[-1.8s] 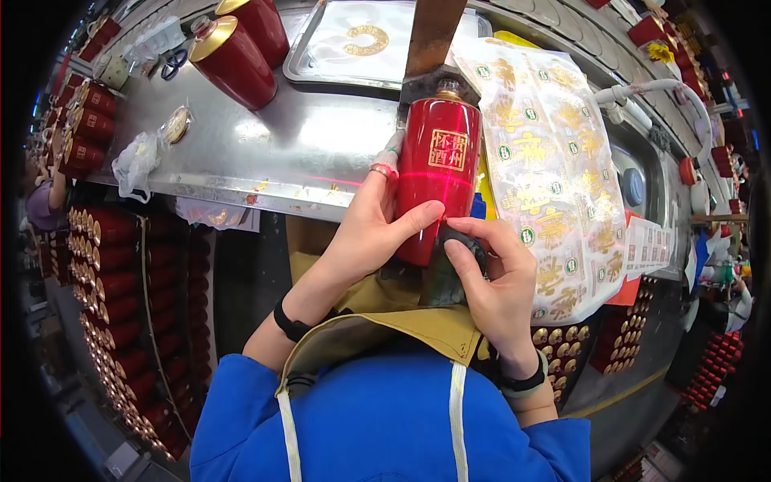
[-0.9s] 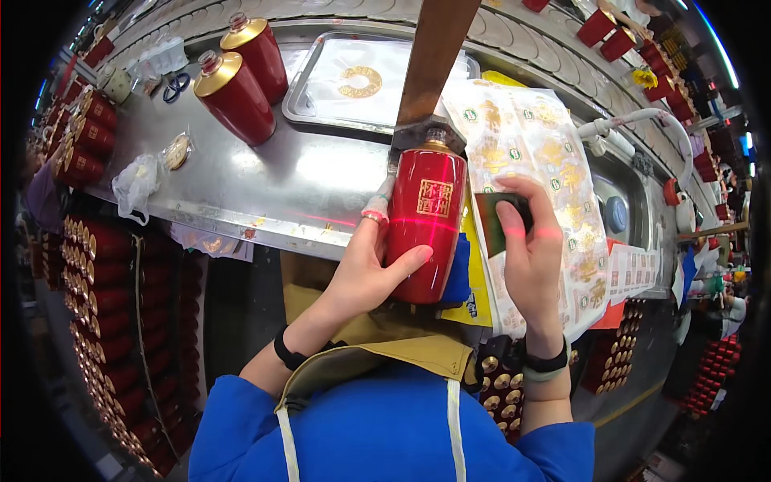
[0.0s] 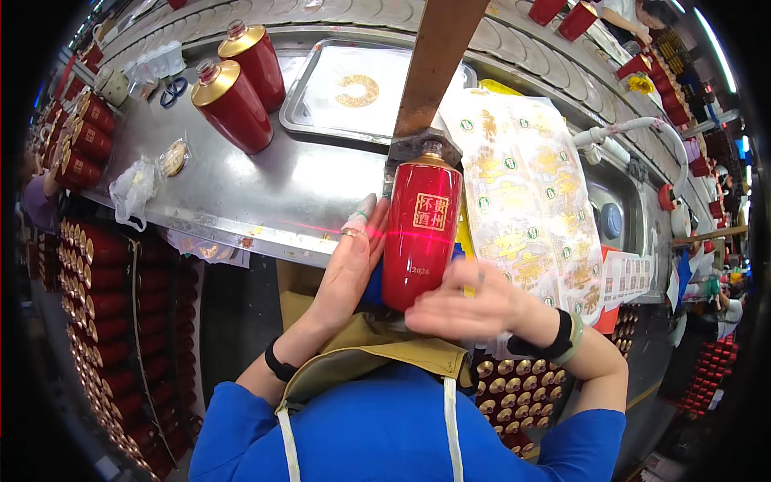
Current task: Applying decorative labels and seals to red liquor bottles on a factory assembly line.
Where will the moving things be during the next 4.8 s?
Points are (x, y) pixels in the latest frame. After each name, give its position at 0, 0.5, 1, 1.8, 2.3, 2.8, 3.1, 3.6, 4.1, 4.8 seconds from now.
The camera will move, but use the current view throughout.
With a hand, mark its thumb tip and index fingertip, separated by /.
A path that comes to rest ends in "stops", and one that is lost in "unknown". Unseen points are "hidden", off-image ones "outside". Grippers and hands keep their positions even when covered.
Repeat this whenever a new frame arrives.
red bottle with gold shoulder: (422, 227) (415, 241) (415, 241) (430, 236) (542, 322) (595, 383) (508, 452) (469, 433) (475, 433) (532, 462)
dark green scraper: (415, 216) (423, 186) (429, 159) (449, 121) (494, 160) hidden hidden hidden hidden (504, 386)
left hand: (356, 230)/(371, 196) (315, 219)/(348, 186) unknown
right hand: (437, 316)/(414, 321) (404, 181)/(386, 165) (465, 176)/(443, 168) (461, 133)/(454, 120) (470, 161)/(484, 152) (633, 403)/(632, 395) (518, 464)/(518, 465) (471, 438)/(468, 440) (472, 431)/(476, 431) (502, 374)/(524, 368)

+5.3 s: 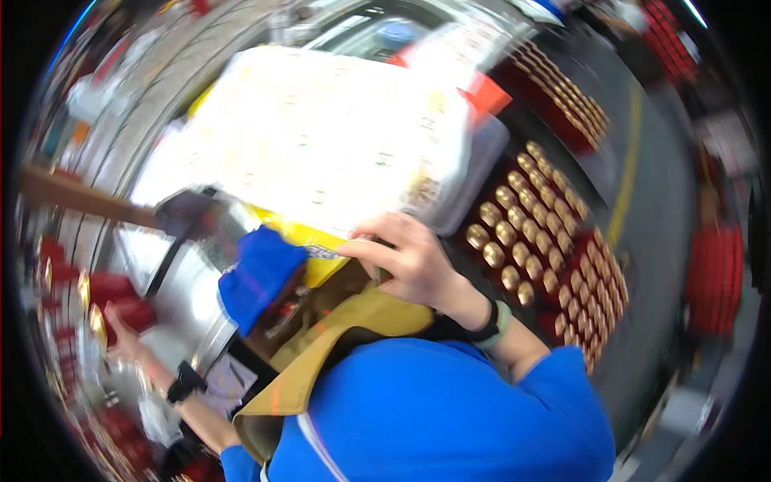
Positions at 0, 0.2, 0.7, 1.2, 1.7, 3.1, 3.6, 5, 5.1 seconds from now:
red bottle with gold shoulder: (123, 319) (147, 326) (191, 303) (193, 307) (190, 291) (166, 298) (176, 299) (168, 307) (168, 306)
dark green scraper: (375, 265) (360, 235) hidden hidden hidden (205, 238) (192, 229) (189, 260) (190, 259)
gold C-shaped decal: (147, 226) (147, 226) (147, 226) hidden hidden (146, 273) (131, 278) (162, 298) (162, 297)
left hand: (112, 303)/(100, 312) (140, 318)/(119, 327) (223, 287)/(177, 299) (228, 288)/(174, 295) (224, 282)/(174, 285) (194, 278)/(143, 306) (205, 289)/(148, 299) (179, 319)/(142, 327) (178, 320)/(142, 327)
right hand: (371, 257)/(349, 246) (343, 229)/(312, 219) (182, 170)/(174, 178) (202, 127)/(200, 132) (198, 95)/(205, 87) (180, 250)/(168, 226) (169, 243)/(150, 200) (179, 283)/(164, 259) (181, 283)/(163, 257)

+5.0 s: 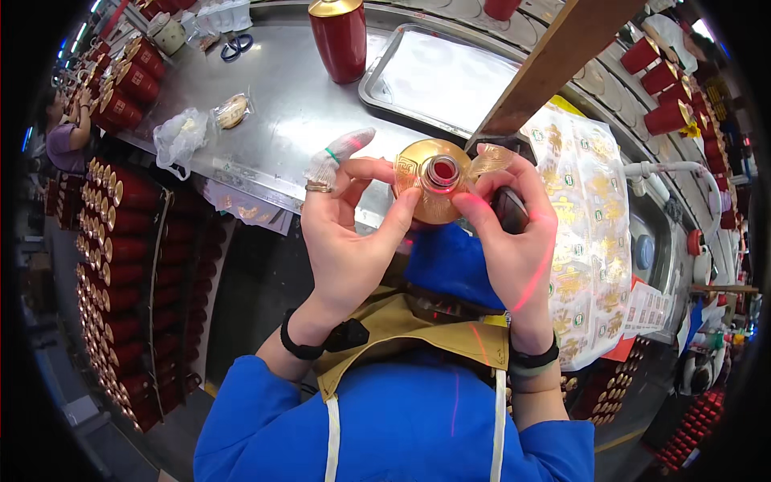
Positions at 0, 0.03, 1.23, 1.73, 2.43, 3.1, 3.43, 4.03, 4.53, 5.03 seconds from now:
left hand: (410, 195)/(367, 132) (409, 195)/(366, 131) (403, 183)/(371, 131) (409, 184)/(371, 133) (411, 182)/(373, 132) (413, 191)/(376, 139) (409, 187)/(374, 133) (411, 163)/(418, 128) (408, 150)/(431, 134) (459, 226)/(417, 158)
right hand: (467, 193)/(484, 158) (467, 195)/(483, 156) (469, 186)/(484, 142) (468, 188)/(485, 143) (464, 187)/(482, 141) (438, 203)/(459, 151) (434, 202)/(460, 150) (435, 204)/(458, 143) (438, 202)/(461, 147) (440, 197)/(460, 141)

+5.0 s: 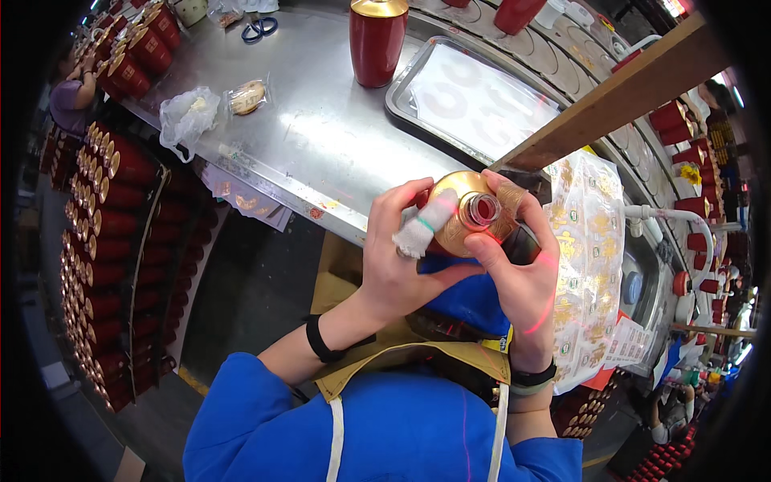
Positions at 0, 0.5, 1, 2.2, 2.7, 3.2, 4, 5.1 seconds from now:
red bottle with gold shoulder: (464, 216) (468, 212) (447, 218) (464, 207) (468, 205) (464, 203) (461, 200) (445, 194)
dark green scraper: (520, 246) (528, 252) hidden (527, 250) (525, 250) (535, 240) (507, 236) (498, 221)
gold C-shaped decal: (476, 222) (482, 225) (442, 210) (482, 208) (485, 208) (481, 203) (468, 194) (447, 191)
left hand: (473, 261)/(449, 193) (492, 243)/(473, 188) (461, 215)/(421, 167) (474, 240)/(470, 208) (465, 223)/(445, 164) (487, 231)/(464, 199) (451, 238)/(426, 177) (457, 216)/(418, 162)
right hand: (466, 236)/(490, 181) (488, 236)/(508, 197) (467, 234)/(482, 196) (490, 221)/(505, 200) (490, 224)/(508, 191) (500, 214)/(507, 187) (485, 218)/(497, 191) (471, 211)/(497, 173)

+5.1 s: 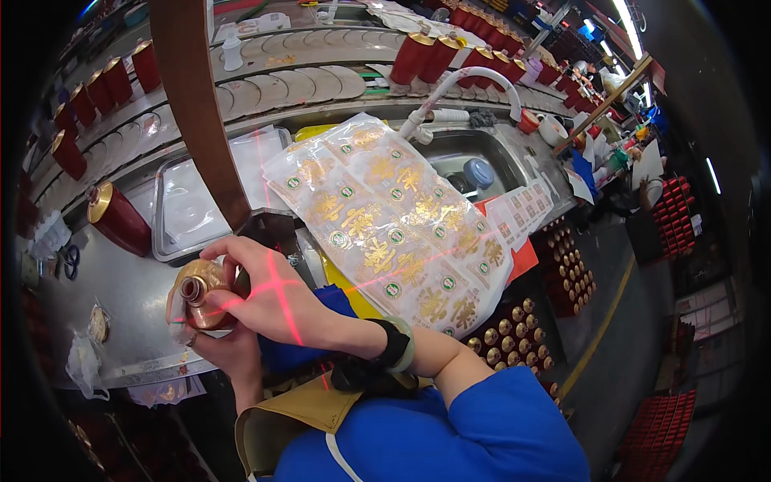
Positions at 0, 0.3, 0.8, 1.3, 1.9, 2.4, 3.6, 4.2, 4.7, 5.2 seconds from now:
red bottle with gold shoulder: (207, 296) (202, 311) (219, 303) (218, 302) stops
dark green scraper: (241, 283) (236, 298) (265, 277) (256, 294) (261, 275) (261, 274) (246, 308) (247, 305) (248, 278) (249, 280)
gold C-shaped decal: (206, 293) (200, 308) (219, 311) (215, 307) stops
left hand: (241, 294)/(187, 287) (240, 321)/(169, 299) (261, 310)/(191, 309) (251, 310)/(195, 309) (201, 313)/(182, 284) (216, 315)/(181, 278) (267, 325)/(185, 300) (250, 312)/(196, 307) (205, 313)/(176, 277) (214, 310)/(176, 276)
right hand: (215, 298)/(210, 256) (209, 321)/(203, 267) (230, 273)/(225, 263) (219, 324)/(217, 268) (223, 294)/(222, 270) (222, 295)/(222, 270) (241, 291)/(233, 289) (221, 313)/(228, 297) (227, 285)/(217, 261) (225, 291)/(215, 264)

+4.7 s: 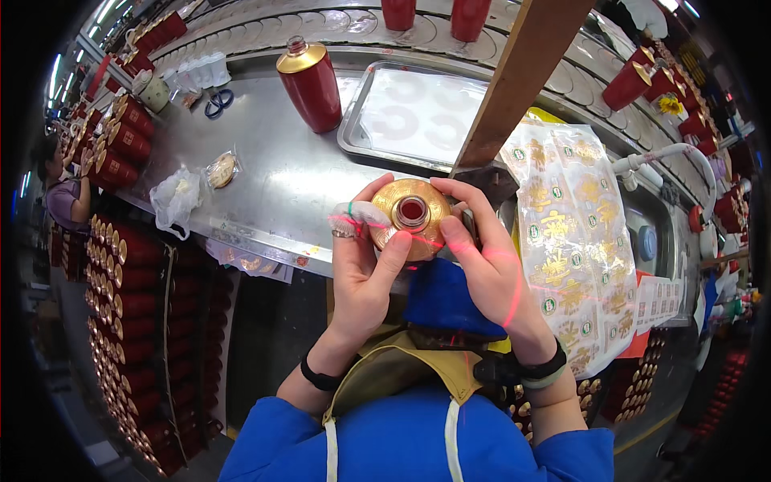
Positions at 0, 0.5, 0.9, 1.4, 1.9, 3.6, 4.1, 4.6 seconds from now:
gold C-shaped decal: (412, 234) (411, 232) (407, 231) (411, 236) (413, 233) (399, 221) stops
left hand: (405, 235)/(384, 179) (413, 236)/(381, 177) (417, 235)/(374, 181) (401, 244)/(379, 189) (421, 245)/(388, 191) (582, 445)/(593, 421) (551, 465)/(580, 448) (560, 478)/(586, 460)
right hand: (443, 220)/(437, 189) (434, 224)/(432, 190) (432, 225)/(433, 190) (435, 224)/(433, 194) (429, 232)/(436, 197) unknown

